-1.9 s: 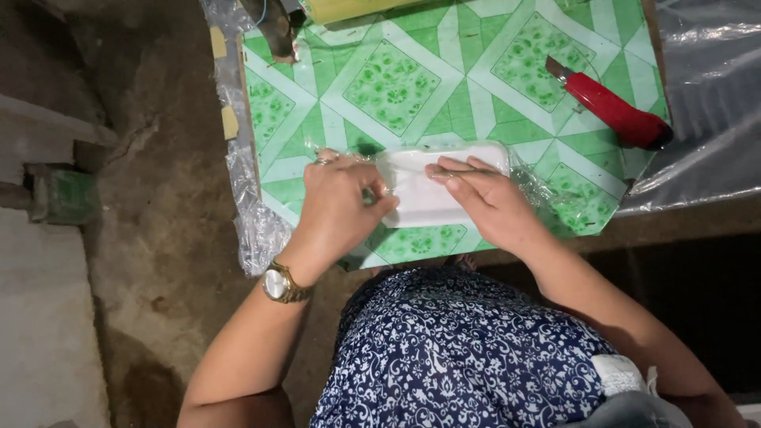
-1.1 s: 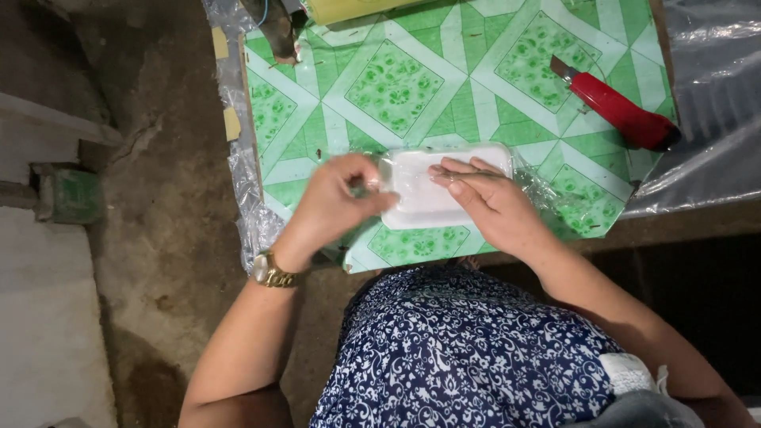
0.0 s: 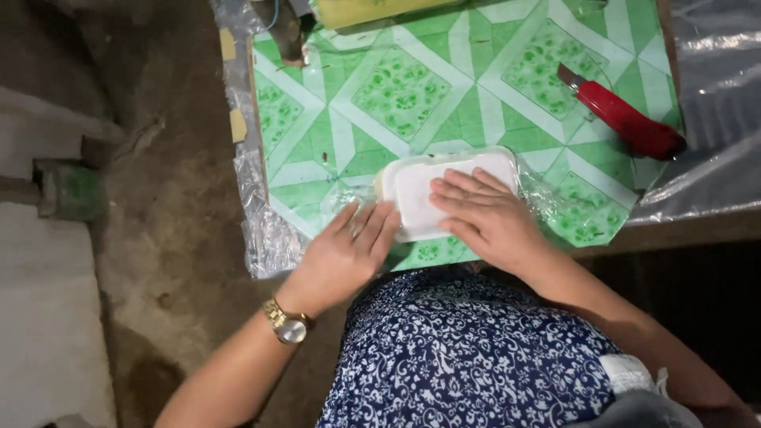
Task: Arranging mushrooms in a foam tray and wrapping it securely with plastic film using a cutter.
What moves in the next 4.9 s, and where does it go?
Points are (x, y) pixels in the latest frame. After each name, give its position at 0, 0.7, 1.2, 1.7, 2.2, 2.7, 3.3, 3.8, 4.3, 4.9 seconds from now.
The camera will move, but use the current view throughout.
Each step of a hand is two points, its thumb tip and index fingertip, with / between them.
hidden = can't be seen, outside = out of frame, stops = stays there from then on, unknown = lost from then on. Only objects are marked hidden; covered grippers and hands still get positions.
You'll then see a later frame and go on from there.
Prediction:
film-wrapped white foam tray of mushrooms: (448, 194) (486, 152) (490, 118) (483, 135) (483, 149) (484, 206) (482, 233) (437, 240) (418, 245) (412, 244)
left hand: (382, 234)/(397, 216) (455, 194)/(474, 136) (438, 97)/(498, 102) (450, 128)/(491, 129) (456, 142)/(495, 137) (444, 199)/(490, 200) (487, 226)/(518, 183) (466, 251)/(487, 173) (464, 266)/(475, 181) (418, 228)/(440, 199)
right hand: (443, 225)/(429, 200) (616, 191)/(569, 178) (462, 227)/(535, 149) (463, 202)/(534, 99) (463, 216)/(536, 116) (548, 139)/(524, 153) (567, 109)/(573, 59) (557, 136)/(563, 145) (580, 119)/(563, 124) (580, 126)/(570, 120)

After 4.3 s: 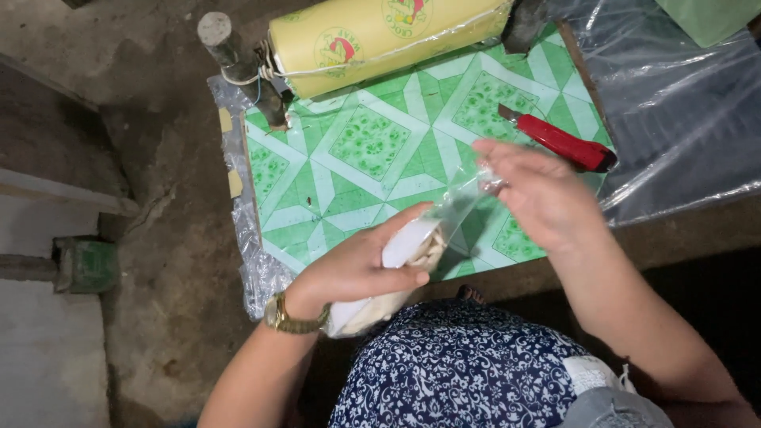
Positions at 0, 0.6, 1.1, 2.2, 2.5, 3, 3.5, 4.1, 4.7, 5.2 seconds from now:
film-wrapped white foam tray of mushrooms: (388, 276) (391, 277) (391, 287) (399, 272) (435, 265) (468, 289) (479, 290) (493, 286) (427, 229) (421, 274)
left hand: (428, 290)/(435, 213) (393, 261)/(415, 232) (413, 277)/(445, 241) (399, 253)/(425, 235) (426, 284)/(455, 229) (432, 327)/(460, 275) (445, 305)/(462, 269) (470, 277)/(478, 289) (421, 245)/(428, 203) (421, 292)/(429, 223)
right hand: (515, 150)/(502, 156) (523, 154)/(515, 150) (473, 247)/(470, 243) (431, 196)/(435, 200) (475, 127)/(469, 148) (520, 105)/(522, 135) (476, 231)/(472, 233) (536, 217)/(492, 217) (463, 271)/(452, 245) (433, 261)/(433, 236)

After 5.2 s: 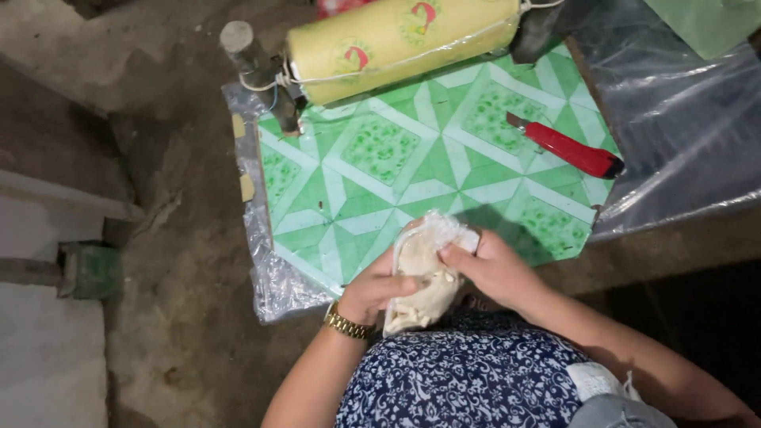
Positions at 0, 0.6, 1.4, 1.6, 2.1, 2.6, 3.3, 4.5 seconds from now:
film-wrapped white foam tray of mushrooms: (427, 273) (414, 289) (389, 309) (381, 308) (359, 312) (355, 305) (356, 294) (358, 295)
left hand: (427, 290)/(435, 223) (422, 303)/(447, 240) (424, 317)/(439, 245) (408, 313)/(424, 248) (370, 302)/(396, 247) (362, 280)/(391, 240) (362, 264)/(392, 252) (367, 271)/(379, 233)
right hand: (439, 261)/(439, 236) (502, 196)/(502, 199) (460, 221)/(447, 213) (472, 196)/(467, 199) (474, 160)/(470, 164) (445, 191)/(443, 190) (454, 156)/(456, 159) (447, 173)/(445, 174)

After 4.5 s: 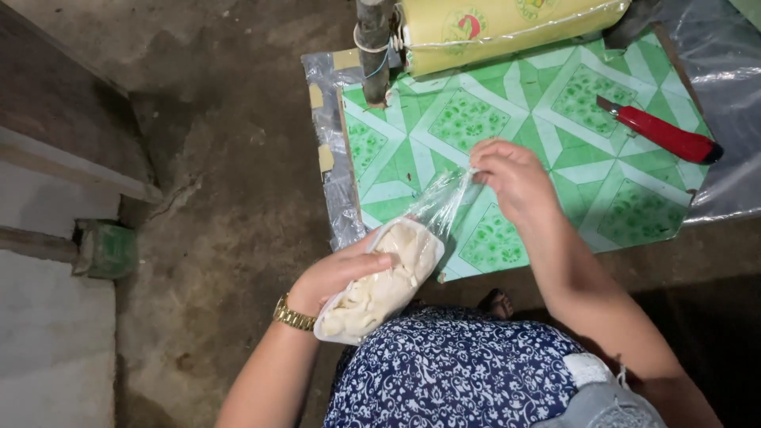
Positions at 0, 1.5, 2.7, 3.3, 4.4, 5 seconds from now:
left hand: (390, 258)/(402, 223) (379, 264)/(407, 255) (390, 268)/(421, 241) (390, 276)/(425, 243) (435, 293)/(433, 234) (388, 272)/(413, 253)
right hand: (474, 165)/(471, 167) (490, 217)/(470, 201) (490, 235)/(474, 228) (492, 225)/(492, 227) (491, 187)/(486, 193) (492, 209)/(483, 195)

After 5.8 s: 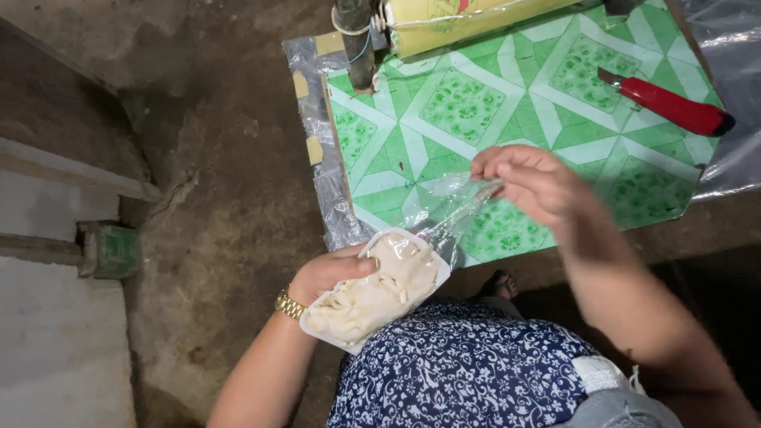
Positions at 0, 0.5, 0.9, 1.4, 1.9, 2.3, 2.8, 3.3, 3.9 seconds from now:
left hand: (376, 271)/(404, 252) (373, 275)/(409, 253) (376, 279)/(414, 253) (378, 278)/(409, 251) (382, 274)/(427, 248) (379, 279)/(421, 253) (387, 281)/(430, 252) (373, 274)/(408, 253) (379, 269)/(407, 262)
right hand: (500, 173)/(484, 178) (502, 203)/(490, 208) (490, 177)/(487, 184) (483, 192)/(478, 193) (490, 196)/(476, 209) (497, 211)/(488, 213) (469, 185)/(467, 194) (494, 177)/(480, 168) (489, 198)/(486, 188)

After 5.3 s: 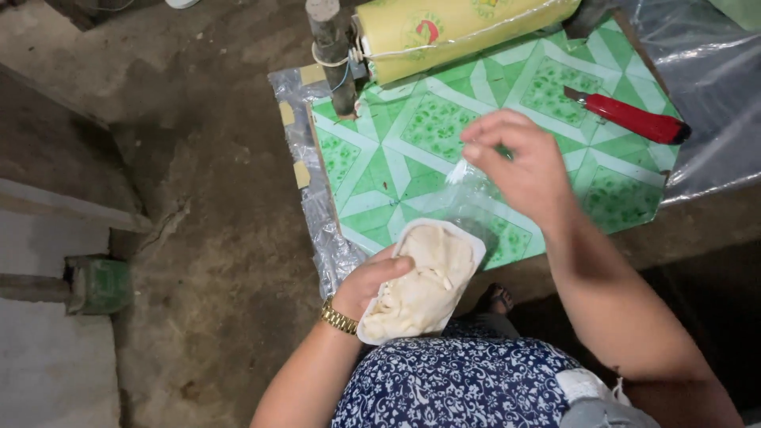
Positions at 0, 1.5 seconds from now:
film-wrapped white foam tray of mushrooms: (422, 283) (480, 313)
left hand: (419, 265)/(446, 240) (435, 328)/(483, 278)
right hand: (470, 146)/(475, 153) (462, 252)/(465, 259)

